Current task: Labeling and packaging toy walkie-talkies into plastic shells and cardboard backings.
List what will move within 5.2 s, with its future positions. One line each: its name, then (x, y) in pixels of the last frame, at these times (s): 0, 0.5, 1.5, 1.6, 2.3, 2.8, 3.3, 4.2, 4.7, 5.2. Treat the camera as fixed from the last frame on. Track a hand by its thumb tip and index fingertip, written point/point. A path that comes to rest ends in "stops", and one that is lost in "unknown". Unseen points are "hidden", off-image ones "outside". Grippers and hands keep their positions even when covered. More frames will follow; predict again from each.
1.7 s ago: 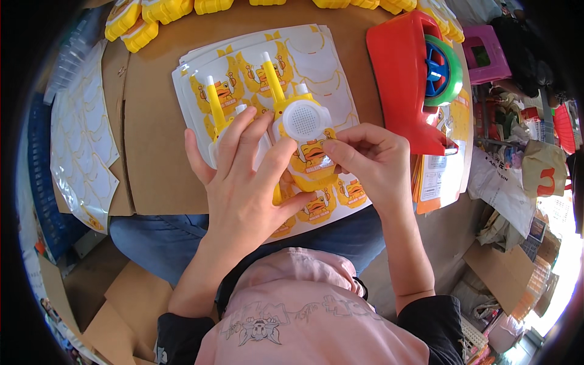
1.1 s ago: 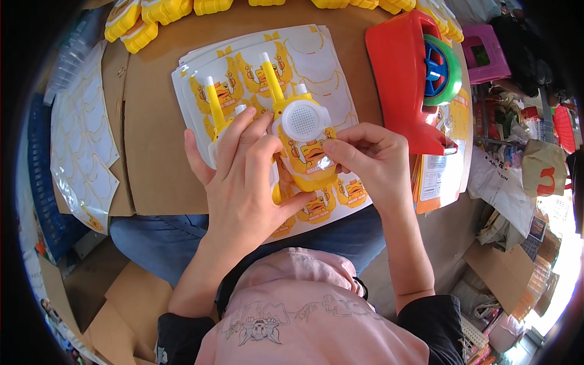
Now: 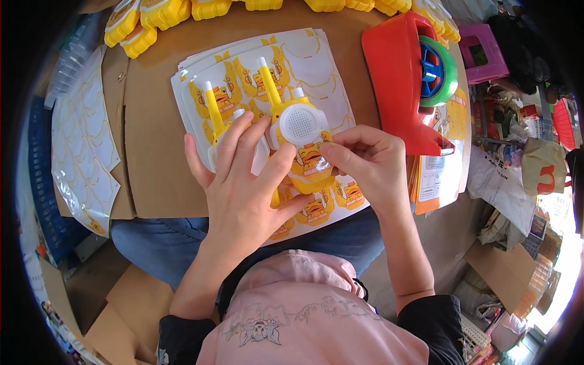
yellow and white toy walkie-talkie: (301, 143) (301, 143) (301, 143) (301, 143) (301, 143) (302, 138) (303, 137) (301, 138) (299, 130) (189, 84)
yellow and white toy walkie-talkie: (224, 146) (224, 146) (224, 146) (224, 146) (224, 146) (224, 146) (224, 146) (224, 146) (224, 146) (258, 157)
yellow duck sticker: (309, 159) (311, 160) (310, 158) (309, 159) (309, 155) (305, 149) (308, 149) (303, 150) (302, 137) (189, 83)
left hand: (301, 197)/(288, 152) (297, 199)/(292, 153) (303, 195)/(294, 148) (303, 194)/(295, 147) (301, 192)/(301, 154) (291, 189)/(296, 169) (290, 191)/(291, 151) (283, 189)/(276, 132) (286, 182)/(262, 109) (262, 206)/(228, 123)
right hand: (326, 148)/(327, 145) (326, 149)/(328, 146) (325, 148)/(329, 143) (327, 147)/(331, 142) (352, 146)/(367, 118) (316, 156)/(326, 109) (328, 126)/(318, 110) (328, 150)/(326, 110) (318, 151)/(324, 99) (195, 75)/(203, 40)

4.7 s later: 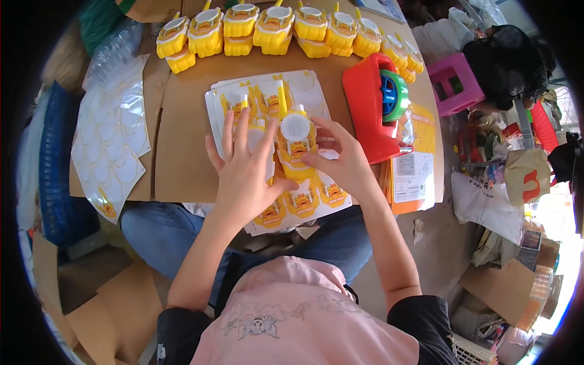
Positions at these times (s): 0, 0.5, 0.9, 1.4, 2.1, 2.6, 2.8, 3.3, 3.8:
yellow and white toy walkie-talkie: (296, 143) (225, 98) (194, 94) stops
yellow and white toy walkie-talkie: (256, 153) (262, 162) (264, 160) (267, 148) (283, 148) stops
yellow duck sticker: (297, 149) (225, 98) (193, 93) stops
left hand: (284, 183)/(272, 123) (264, 203)/(246, 131) (271, 201)/(236, 133) (275, 189)/(241, 116) (328, 179)/(327, 120) (325, 167)/(335, 154) (326, 172)/(335, 155) (323, 183)/(334, 153) (318, 190)/(332, 159)
right hand: (309, 159)/(314, 122) (235, 91)/(236, 71) (214, 81)/(219, 59) (345, 158)/(347, 133) (341, 175)/(343, 165) (337, 178)/(341, 164) (336, 171)/(340, 165) (344, 189)/(339, 179) (342, 176)/(340, 167)

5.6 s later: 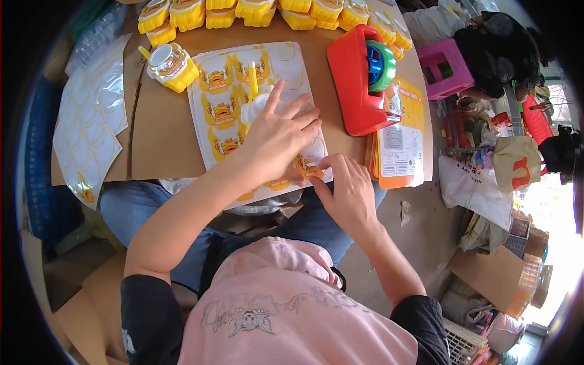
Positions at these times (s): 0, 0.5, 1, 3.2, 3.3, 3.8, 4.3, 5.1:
yellow duck sticker: (310, 169) (335, 151) (284, 169) (281, 149) stops
left hand: (297, 175)/(317, 122) (301, 179)/(335, 106) (263, 180)/(252, 165) (279, 178)/(241, 111) (279, 179)/(246, 119) (280, 176)/(244, 136) (279, 176)/(245, 138) (279, 179)/(257, 147)
right hand: (319, 178)/(328, 168) (343, 160)/(362, 138) (298, 174)/(323, 156) (292, 144)/(297, 146) stops

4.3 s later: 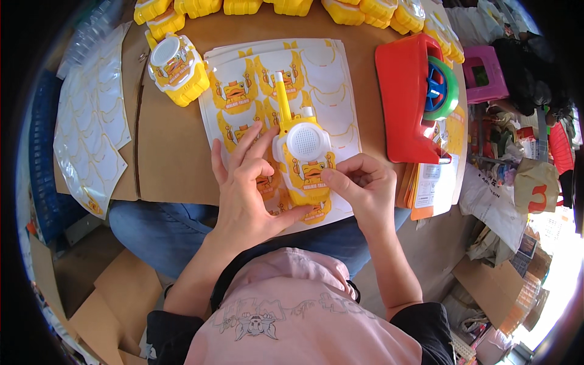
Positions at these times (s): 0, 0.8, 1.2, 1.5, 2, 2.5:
left hand: (307, 204)/(271, 169) (306, 207)/(285, 175) unknown

